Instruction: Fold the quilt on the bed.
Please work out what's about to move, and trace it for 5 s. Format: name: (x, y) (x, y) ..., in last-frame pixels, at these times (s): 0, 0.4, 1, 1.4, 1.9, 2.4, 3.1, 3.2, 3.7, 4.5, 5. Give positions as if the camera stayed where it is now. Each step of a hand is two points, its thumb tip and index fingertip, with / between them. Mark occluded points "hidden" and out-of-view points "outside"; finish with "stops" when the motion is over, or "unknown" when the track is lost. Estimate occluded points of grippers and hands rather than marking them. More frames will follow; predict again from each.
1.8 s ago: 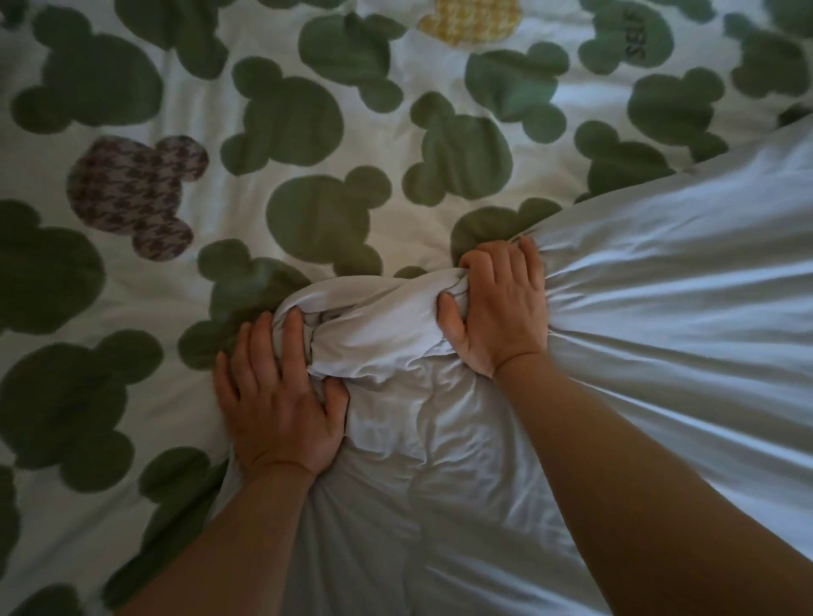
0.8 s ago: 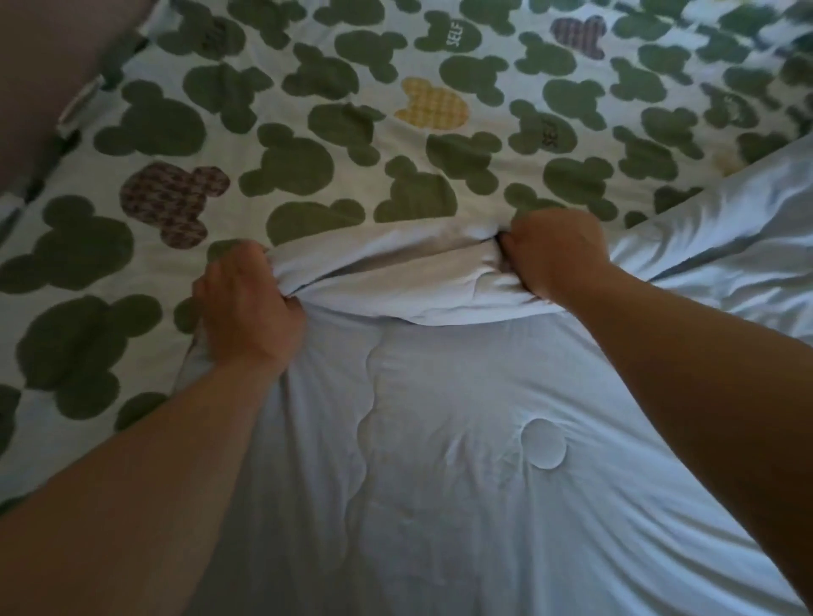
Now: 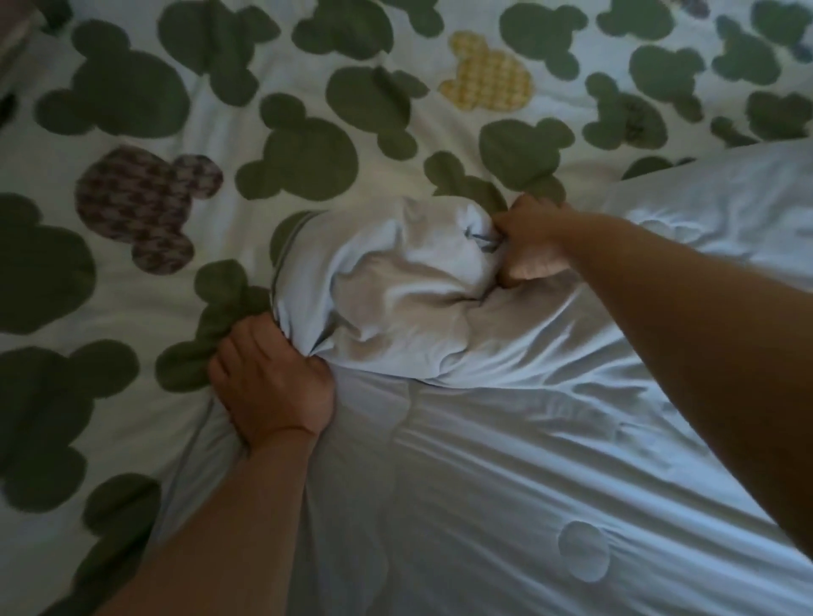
light gray quilt: (521, 419) (497, 382) (577, 382) (594, 437) (621, 519) (617, 512) (576, 380) (584, 370) (581, 318) (555, 320) (556, 285)
left hand: (301, 361)/(271, 333) (303, 356)/(272, 330) (348, 308)/(281, 245) (484, 292)/(493, 251) (459, 429)/(448, 378) (456, 373)/(367, 296) (469, 305)/(399, 259) (470, 305)/(399, 261) (459, 309)/(392, 263) (447, 291)/(386, 263) (379, 196)/(324, 162)
right hand: (504, 284)/(496, 246) (489, 190)/(501, 157) (456, 341)/(472, 288) (522, 333)/(560, 286) (634, 362)/(613, 328) (662, 324)/(678, 331) (544, 184)/(537, 193) (565, 195)/(562, 132) (583, 78)/(587, 61) (500, 183)/(522, 142) (444, 236)/(454, 192)

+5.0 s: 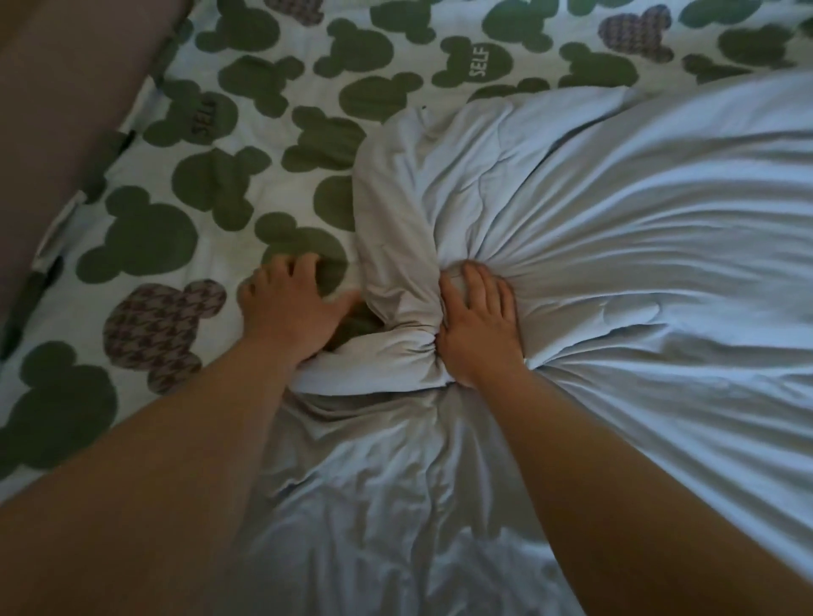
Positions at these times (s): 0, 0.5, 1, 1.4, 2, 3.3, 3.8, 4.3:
light gray quilt: (559, 349) (546, 309) (529, 244) (528, 252) (526, 228) (551, 270) (592, 305) (549, 280)
left hand: (364, 290)/(314, 265) (324, 313)/(271, 250) (308, 293)/(280, 263) (312, 295)/(281, 265) (310, 289)/(275, 253) (428, 244)/(412, 238) (420, 264)/(387, 205) (383, 147)/(355, 129)
right hand: (436, 314)/(441, 270) (430, 256)/(465, 228) (385, 193)/(392, 189) (411, 228)/(444, 176) (416, 218)/(446, 171) (562, 99)/(564, 95) (548, 224)/(540, 207) (502, 163)/(493, 152)

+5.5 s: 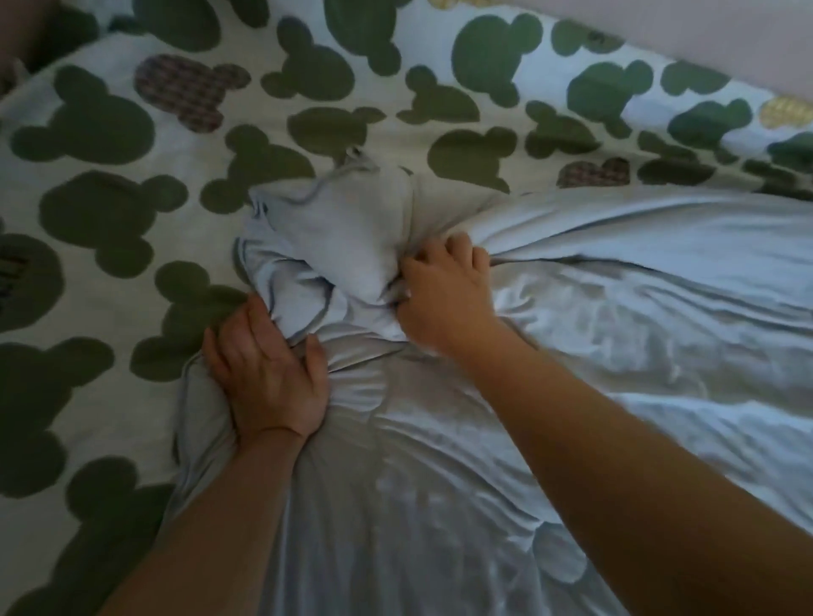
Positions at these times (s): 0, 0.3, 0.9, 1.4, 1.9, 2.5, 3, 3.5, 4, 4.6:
light gray quilt: (502, 419) (502, 411) (483, 350) (468, 319) (487, 329) (475, 378) (472, 296) (556, 234) (549, 230) (566, 225)
left hand: (303, 332)/(245, 301) (302, 333)/(247, 302) (304, 332)/(250, 304) (306, 333)/(251, 303) (311, 330)/(249, 295) (220, 271)/(214, 250) (390, 238)/(357, 194) (387, 69)/(310, 35) (368, 82)/(331, 46) (472, 158)/(458, 136)
right hand: (404, 294)/(407, 277) (443, 253)/(462, 212) (446, 109)/(445, 104) (408, 223)/(416, 192) (371, 299)/(398, 253) (440, 294)/(466, 247) (455, 232)/(490, 185) (464, 200)/(489, 165) (466, 204)/(487, 162) (527, 168)/(528, 144)

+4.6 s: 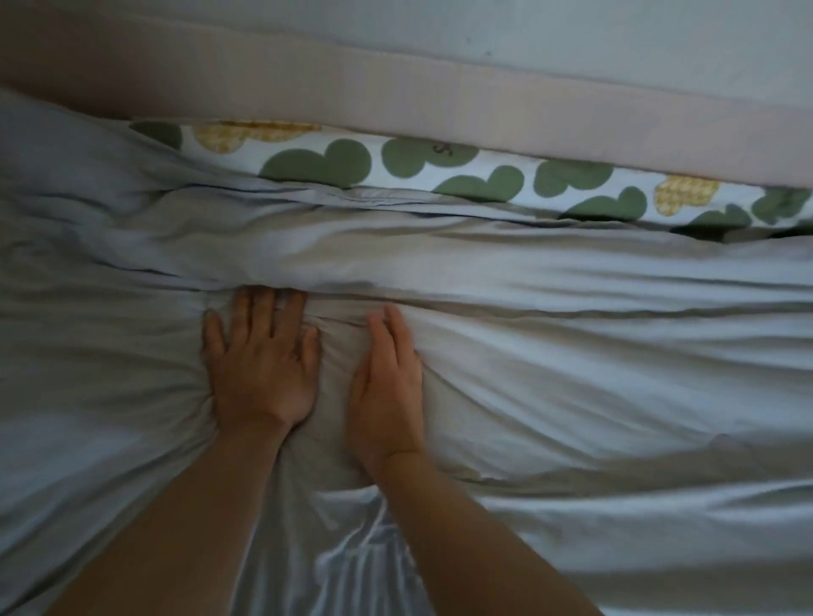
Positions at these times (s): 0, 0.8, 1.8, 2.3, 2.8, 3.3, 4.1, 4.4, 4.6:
light gray quilt: (445, 406) (433, 338) (443, 343) (437, 355) (337, 433) (386, 431) outside outside outside
left hand: (307, 331)/(291, 295) (303, 314)/(287, 280) (286, 280)/(239, 244) (187, 167)/(169, 155) (244, 450)/(229, 393) (241, 422)/(231, 372) outside outside outside
right hand: (371, 353)/(373, 309) (553, 164)/(545, 161) (352, 342)/(387, 305) (353, 338)/(386, 295) (353, 336)/(384, 296) (273, 527)/(314, 447) outside/(274, 524) outside outside

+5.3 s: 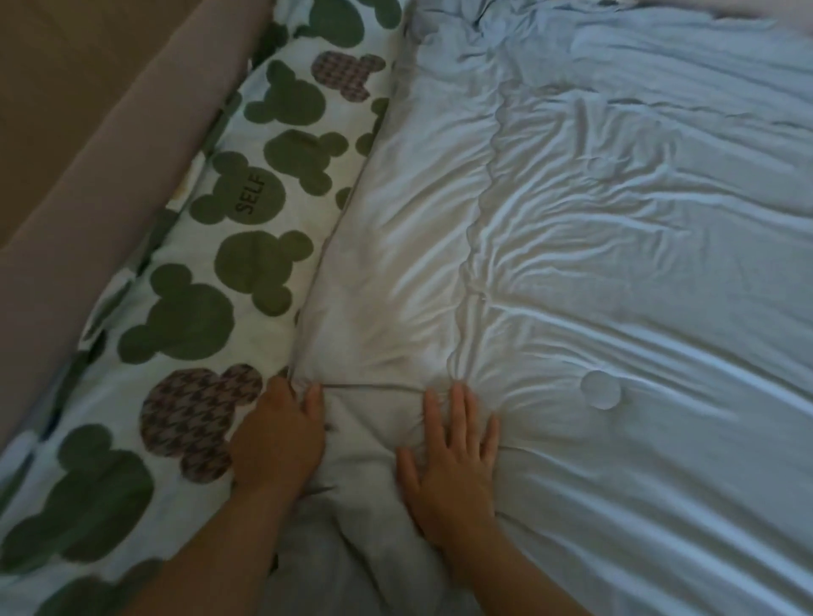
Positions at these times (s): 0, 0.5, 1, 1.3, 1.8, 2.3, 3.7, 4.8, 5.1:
light gray quilt: (559, 330) (552, 342) (557, 315) (547, 316) (542, 391) (554, 580) outside outside outside
left hand: (312, 379)/(284, 397) (320, 405)/(288, 405) (321, 401)/(291, 405) (321, 394)/(292, 400) (328, 394)/(300, 398) (266, 593)/(235, 584) outside outside outside
right hand: (402, 453)/(431, 399) (402, 451)/(430, 393) (400, 453)/(430, 396) (402, 451)/(431, 393) (403, 440)/(431, 386) (376, 572)/(391, 511) outside outside outside

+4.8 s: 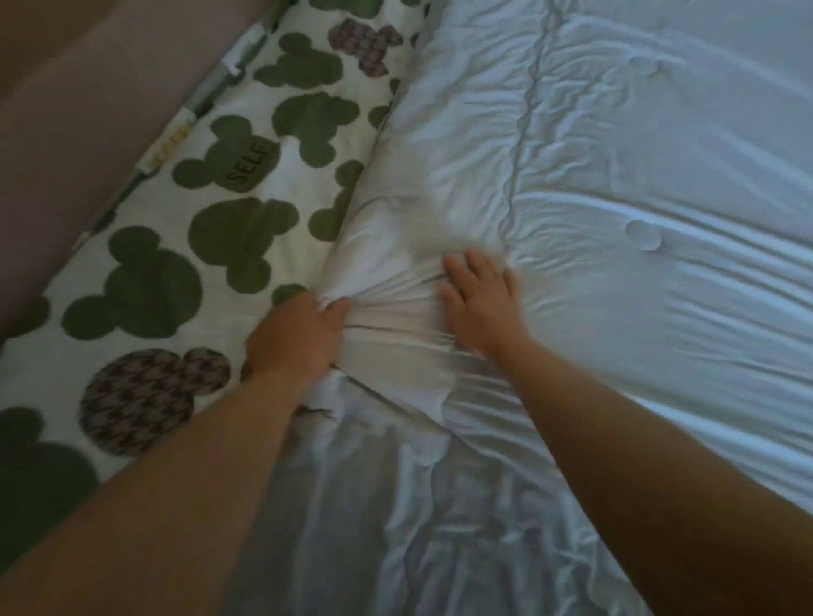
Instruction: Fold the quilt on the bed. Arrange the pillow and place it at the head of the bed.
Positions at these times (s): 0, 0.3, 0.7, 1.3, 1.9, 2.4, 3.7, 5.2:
light gray quilt: (565, 318) (600, 351) (603, 446) outside outside outside outside hidden
left hand: (350, 290)/(318, 309) (309, 381)/(281, 409) (251, 502)/(205, 506) outside outside outside outside unknown
right hand: (445, 283)/(448, 252) (434, 405)/(434, 350) (427, 543)/(432, 446) outside outside outside outside unknown

